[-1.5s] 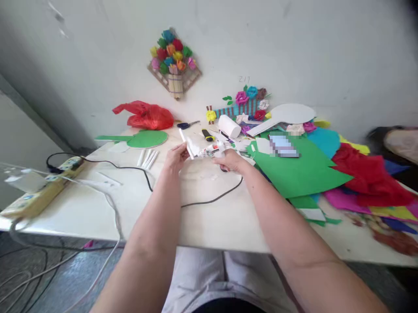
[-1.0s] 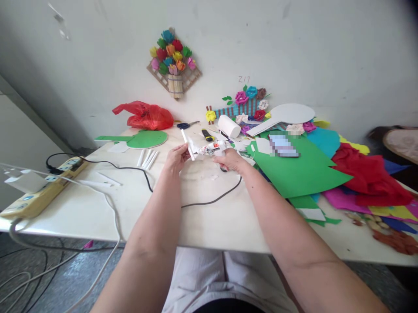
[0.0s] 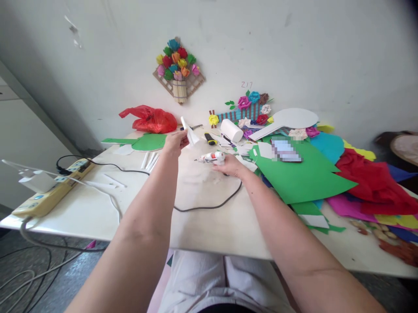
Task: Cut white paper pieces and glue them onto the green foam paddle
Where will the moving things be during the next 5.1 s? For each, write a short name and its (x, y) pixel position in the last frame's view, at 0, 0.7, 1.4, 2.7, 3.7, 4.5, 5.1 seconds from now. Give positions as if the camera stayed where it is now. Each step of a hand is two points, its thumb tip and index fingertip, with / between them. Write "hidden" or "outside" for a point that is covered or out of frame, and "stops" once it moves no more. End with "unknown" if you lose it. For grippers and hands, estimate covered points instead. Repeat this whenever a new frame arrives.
white rolled paper piece: (189, 132) (207, 134) (213, 142) (214, 147) stops
white hot glue gun: (213, 158) (199, 162) (183, 160) stops
left hand: (190, 129)/(187, 132) (206, 130)/(205, 133) (213, 140)/(212, 144) (210, 139)/(207, 144) (204, 139)/(202, 144) stops
right hand: (213, 168)/(215, 166) (197, 162)/(196, 159) (212, 153)/(212, 148) (215, 153)/(216, 153) (214, 155)/(215, 156) stops

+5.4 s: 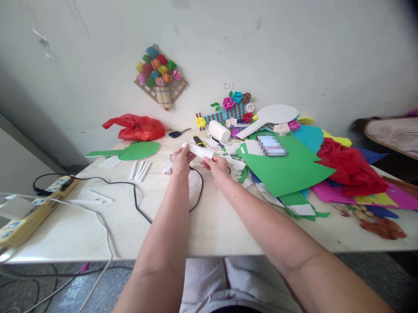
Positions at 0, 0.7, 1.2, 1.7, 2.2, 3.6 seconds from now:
left hand: (190, 142)/(188, 148) (190, 143)/(191, 147) (191, 144)/(194, 146) (195, 145)/(199, 149) (194, 147)/(195, 148) (201, 148)/(198, 153)

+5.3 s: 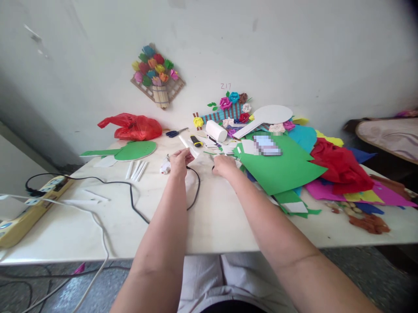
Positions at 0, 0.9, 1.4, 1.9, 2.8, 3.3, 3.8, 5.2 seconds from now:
right hand: (215, 171)/(214, 165) (216, 168)/(222, 170) (203, 163)/(210, 167) (202, 162)/(209, 166) (203, 163)/(209, 166) (203, 163)/(209, 165) (203, 164)/(209, 165) (205, 165)/(211, 165)

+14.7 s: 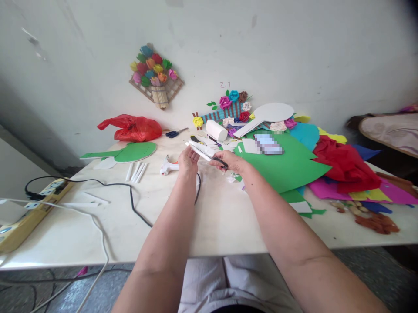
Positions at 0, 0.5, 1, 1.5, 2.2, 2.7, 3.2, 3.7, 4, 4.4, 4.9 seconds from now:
left hand: (191, 146)/(190, 146) (191, 145)/(190, 148) (192, 144)/(191, 147) (194, 143)/(193, 148) (193, 143)/(193, 147) (195, 147)/(195, 148) stops

